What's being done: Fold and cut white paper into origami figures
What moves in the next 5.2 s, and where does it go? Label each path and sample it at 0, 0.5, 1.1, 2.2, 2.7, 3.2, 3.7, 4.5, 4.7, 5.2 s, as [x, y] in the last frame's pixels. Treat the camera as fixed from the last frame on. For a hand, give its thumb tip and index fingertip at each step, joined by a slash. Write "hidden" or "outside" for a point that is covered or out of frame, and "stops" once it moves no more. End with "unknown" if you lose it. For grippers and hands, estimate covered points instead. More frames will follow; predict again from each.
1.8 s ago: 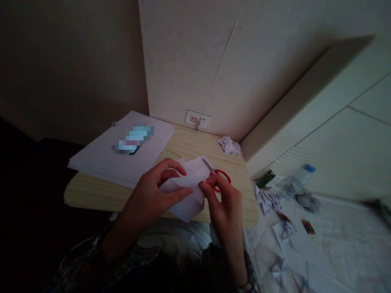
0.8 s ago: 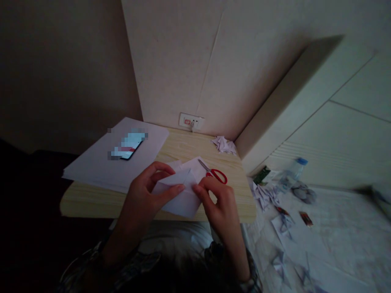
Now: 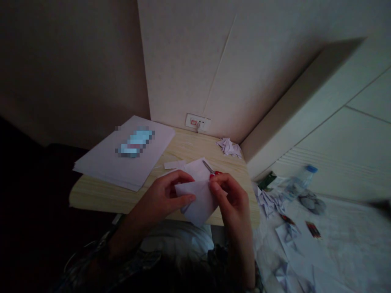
left hand: [196, 196]/[191, 184] [196, 198]/[195, 199] [199, 195]/[194, 190] [200, 196]/[199, 191] [196, 196]/[199, 186] [197, 198]/[199, 197] [198, 192]/[202, 198] [191, 183]/[198, 192] [188, 181]/[197, 189] [188, 178]/[196, 188]
right hand: [209, 182]/[208, 189] [212, 184]/[212, 198] [211, 185]/[210, 191] [211, 195]/[194, 181] [204, 198]/[192, 176] [202, 188]/[196, 185] [203, 187]/[195, 185] [209, 191]/[196, 188] [209, 196]/[189, 187] [208, 199]/[190, 184]

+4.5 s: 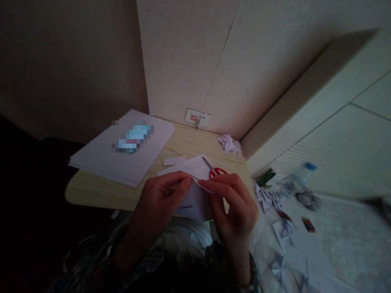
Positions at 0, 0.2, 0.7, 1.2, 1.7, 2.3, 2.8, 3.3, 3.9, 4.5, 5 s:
folded white origami paper: [195, 200] [193, 201] [191, 197] [193, 191] [193, 194] [196, 188] [196, 189] [195, 195] [192, 197] [189, 190] [186, 184]
left hand: [192, 179]/[199, 189] [189, 177]/[199, 185] [189, 174]/[198, 184] [190, 173]/[197, 183] [191, 175]/[200, 187] [196, 190]/[194, 183] [201, 191]/[196, 176] [196, 191]/[196, 180] [193, 197]/[195, 181] [190, 189]/[187, 175] [187, 182]/[182, 171]
right hand: [211, 188]/[198, 185] [211, 193]/[191, 183] [210, 196]/[191, 181] [203, 184]/[206, 190] [195, 188]/[197, 197] [201, 184]/[204, 192] [201, 186]/[205, 193] [201, 185]/[204, 195] [201, 179]/[201, 189] [201, 177]/[204, 194] [198, 178]/[201, 193]

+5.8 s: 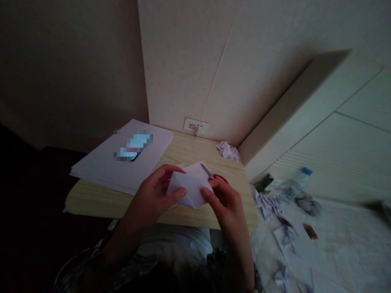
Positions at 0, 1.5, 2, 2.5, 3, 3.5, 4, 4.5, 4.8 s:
folded white origami paper: [189, 190] [195, 192] [192, 195] [193, 195] [192, 199] [191, 196] [190, 195] [190, 202] [190, 206]
left hand: [189, 188]/[180, 176] [195, 194]/[190, 186] [199, 195]/[198, 190] [198, 195]/[199, 194] [196, 200]/[196, 193] [196, 198]/[195, 187] [196, 196]/[193, 185] [199, 200]/[194, 187] [195, 206]/[196, 191]
right hand: [201, 187]/[202, 194] [204, 186]/[206, 186] [210, 191]/[197, 182] [207, 188]/[203, 190] [199, 190]/[202, 198] [201, 188]/[202, 196] [201, 190]/[200, 194] [194, 190]/[195, 197] [199, 187]/[199, 200]

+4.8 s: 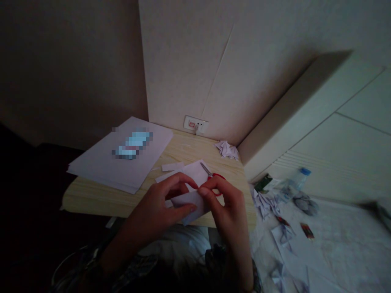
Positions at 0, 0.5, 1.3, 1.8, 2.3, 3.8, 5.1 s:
folded white origami paper: [190, 205] [189, 197] [187, 191] [184, 182] [188, 187] [192, 204] [190, 189]
left hand: [194, 204]/[196, 190] [190, 199]/[190, 183] [191, 190]/[187, 178] [188, 181]/[180, 174] [191, 187]/[186, 178] [193, 192]/[191, 199] [192, 191]/[187, 181]
right hand: [199, 186]/[199, 199] [200, 186]/[202, 202] [198, 189]/[202, 201] [197, 190]/[195, 193] [202, 187]/[201, 198] [197, 193]/[200, 202] [200, 188]/[201, 194]

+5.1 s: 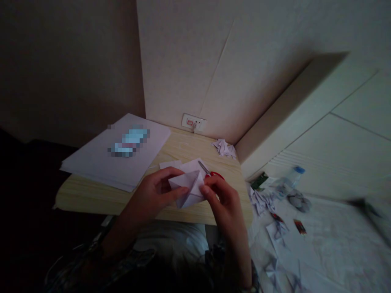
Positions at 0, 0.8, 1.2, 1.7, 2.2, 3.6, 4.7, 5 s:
folded white origami paper: [189, 187] [188, 190] [191, 196] [187, 189] [189, 197] [185, 192] stops
left hand: [190, 189]/[186, 179] [193, 191]/[188, 179] [193, 196]/[191, 191] [190, 191]/[183, 168] [195, 197]/[191, 176] [189, 193]/[187, 181] [192, 193]/[181, 177] [192, 193]/[181, 179]

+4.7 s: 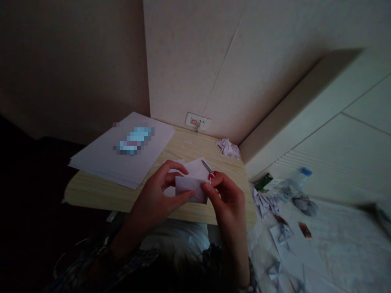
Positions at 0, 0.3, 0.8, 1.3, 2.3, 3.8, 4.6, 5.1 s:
folded white origami paper: [192, 190] [191, 192] [190, 189] [186, 184] [181, 181] [187, 183] [186, 183] [189, 184]
left hand: [196, 192]/[185, 176] [196, 192]/[185, 178] [194, 188]/[183, 177] [191, 185]/[178, 175] [185, 180]/[170, 169] [183, 182]/[190, 168] [180, 172]/[179, 177] [181, 172]/[178, 179]
right hand: [203, 183]/[209, 195] [204, 182]/[207, 192] [203, 182]/[207, 195] [200, 182]/[202, 195] [197, 184]/[195, 199] [198, 183]/[197, 185] [199, 185]/[196, 183] [211, 181]/[210, 198]

